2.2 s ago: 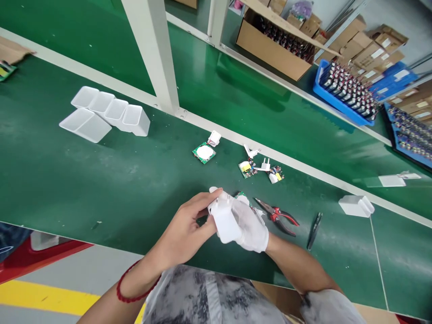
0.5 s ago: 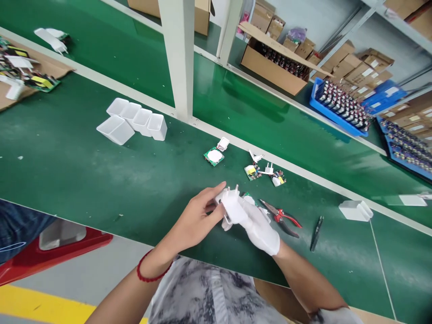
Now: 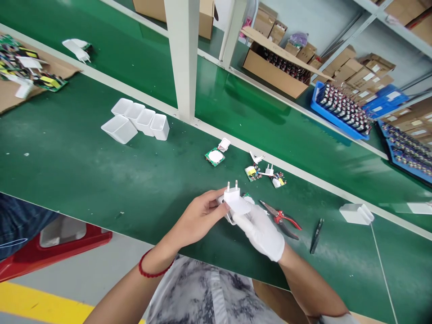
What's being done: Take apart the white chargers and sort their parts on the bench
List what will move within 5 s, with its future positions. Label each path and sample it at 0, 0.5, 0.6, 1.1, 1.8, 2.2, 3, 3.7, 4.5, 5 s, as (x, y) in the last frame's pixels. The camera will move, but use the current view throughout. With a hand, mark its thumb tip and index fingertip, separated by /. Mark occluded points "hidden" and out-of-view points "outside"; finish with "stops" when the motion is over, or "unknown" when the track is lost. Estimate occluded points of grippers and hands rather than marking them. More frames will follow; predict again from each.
white charger with plug cap: (234, 204) (254, 187) (245, 185) (219, 167) (287, 132) (295, 135) (360, 157) stops
white charger shell: (160, 127) (160, 127) (160, 127) (160, 127) (160, 127) (160, 127) (181, 190) (197, 202) (213, 199) (227, 201)
circuit board with wired plug cap: (252, 172) (252, 172) (252, 172) (252, 172) (252, 172) (252, 172) (251, 172) (259, 163) (257, 193) (251, 197)
left hand: (229, 202)/(233, 189) (229, 209)/(232, 193) (228, 209)/(233, 198) (224, 200)/(231, 196) (213, 204)/(219, 197) (162, 159)/(163, 151) (189, 194)/(185, 197) (200, 212)/(195, 184) (231, 206)/(219, 181) (236, 210)/(234, 185)
right hand: (232, 213)/(222, 200) (259, 186)/(245, 178) (257, 186)/(243, 179) (249, 176)/(238, 173) (288, 140)/(292, 134) (291, 137)/(299, 135) (261, 179)/(245, 169) (254, 168)/(263, 144) (268, 204)/(267, 157) unknown

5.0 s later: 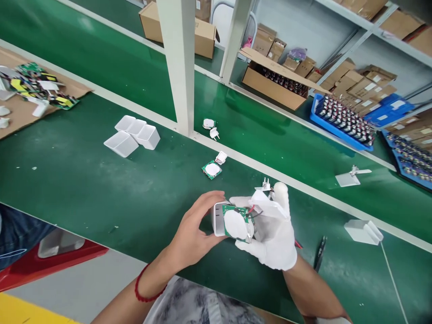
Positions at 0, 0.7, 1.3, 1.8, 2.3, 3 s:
white charger shell: (220, 219) (222, 220) (221, 220) (219, 211) (226, 214) (229, 227)
circuit board with wired plug cap: (243, 217) (234, 222) (229, 221) (221, 212) (228, 212) (231, 224)
left hand: (229, 229)/(226, 202) (230, 225)/(230, 205) (228, 224)/(230, 203) (230, 221)/(223, 197) (222, 212)/(229, 212) (223, 227)/(233, 209)

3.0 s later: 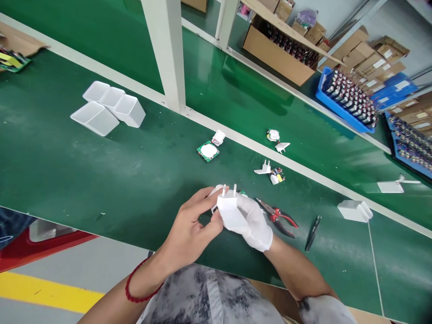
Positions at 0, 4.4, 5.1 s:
white charger shell: (130, 111) (145, 170) (204, 204)
circuit board with wired plug cap: (273, 136) (295, 182) (223, 219)
left hand: (221, 213)/(233, 194) (150, 179)/(150, 182) (209, 217)/(209, 185)
right hand: (224, 227)/(215, 206) (296, 184)/(294, 164) (232, 228)/(237, 201)

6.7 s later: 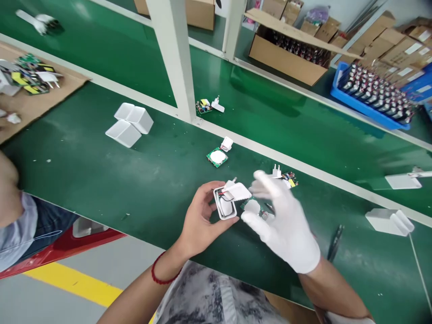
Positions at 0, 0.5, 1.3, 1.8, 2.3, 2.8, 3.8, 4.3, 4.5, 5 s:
white charger shell: (225, 203) (226, 208) (231, 209) (224, 209) (216, 225) (217, 219) (348, 151) (370, 162) stops
white charger shell: (124, 133) (124, 133) (124, 133) (124, 133) (124, 133) (124, 133) (124, 133) (124, 133) (124, 133) (144, 157)
circuit board with wired plug cap: (226, 205) (232, 203) (235, 207) (230, 203) (222, 214) (215, 213) hidden hidden hidden hidden
circuit board with wired plug cap: (204, 106) (204, 106) (204, 106) (204, 106) (204, 106) (204, 106) (204, 106) (204, 106) (231, 118) (322, 157)
left hand: (235, 217)/(224, 188) (221, 202)/(229, 189) (224, 208)/(233, 191) (218, 199)/(230, 184) (231, 222)/(225, 206) (226, 226)/(215, 207) (227, 203)/(229, 195) (198, 179)/(199, 178) (150, 155)/(146, 149) (150, 164)/(133, 146)
right hand: (243, 209)/(252, 173) (227, 214)/(217, 205) (227, 218)/(220, 201) (224, 209)/(215, 191) (223, 219)/(212, 209) (221, 207)/(211, 208) (335, 152)/(340, 153) (309, 145)/(329, 142) (298, 146)/(315, 142) (319, 155)/(342, 135)

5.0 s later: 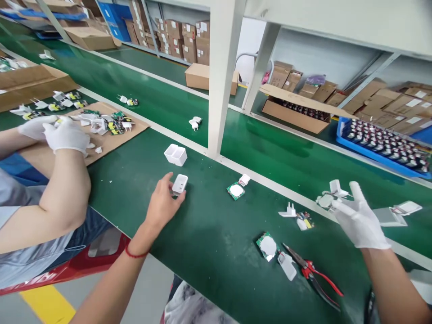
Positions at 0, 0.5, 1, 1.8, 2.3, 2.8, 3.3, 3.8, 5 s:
white charger shell: (180, 184) (228, 235) (240, 244) (249, 248) (255, 250) (252, 250) (251, 240) (256, 241) (260, 244)
circuit board with wired plug cap: (327, 202) (278, 243) (273, 241) (269, 245) (273, 250) (267, 249) (255, 240) (261, 240) (266, 244)
left hand: (184, 191)/(175, 175) (230, 246)/(228, 226) (243, 252)/(233, 240) (253, 262)/(252, 230) (262, 262)/(262, 233) (260, 263)/(259, 233) (259, 255)/(254, 224) (252, 238)/(258, 225) (253, 242)/(259, 223)
right hand: (331, 198)/(351, 181) (293, 253)/(310, 201) (274, 261)/(285, 204) (272, 272)/(303, 227) (273, 276)/(304, 235) (270, 273)/(292, 236) (263, 269)/(284, 216) (256, 254)/(246, 229) (260, 245)/(248, 232)

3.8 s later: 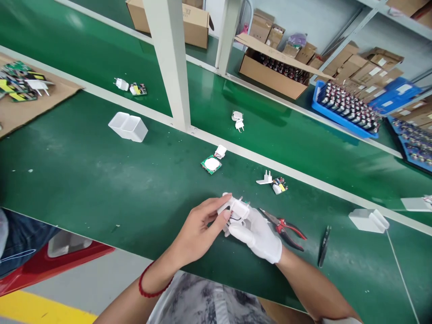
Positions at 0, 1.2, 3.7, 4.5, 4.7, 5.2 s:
white charger shell: (231, 214) (235, 216) (382, 180) stops
white charger shell: (135, 129) (135, 129) (153, 146) (237, 214) stops
circuit board with wired plug cap: (238, 116) (238, 116) (299, 145) (256, 221) (256, 219) (255, 216)
left hand: (226, 212)/(233, 198) (227, 216)/(233, 195) (172, 154)/(162, 156) (244, 223)/(244, 201) (246, 224)/(249, 201) (248, 223)/(250, 200)
right hand: (230, 228)/(220, 203) (234, 218)/(223, 206) (296, 148)/(303, 140) (260, 233)/(265, 214) (263, 226)/(265, 211) (261, 220)/(261, 210)

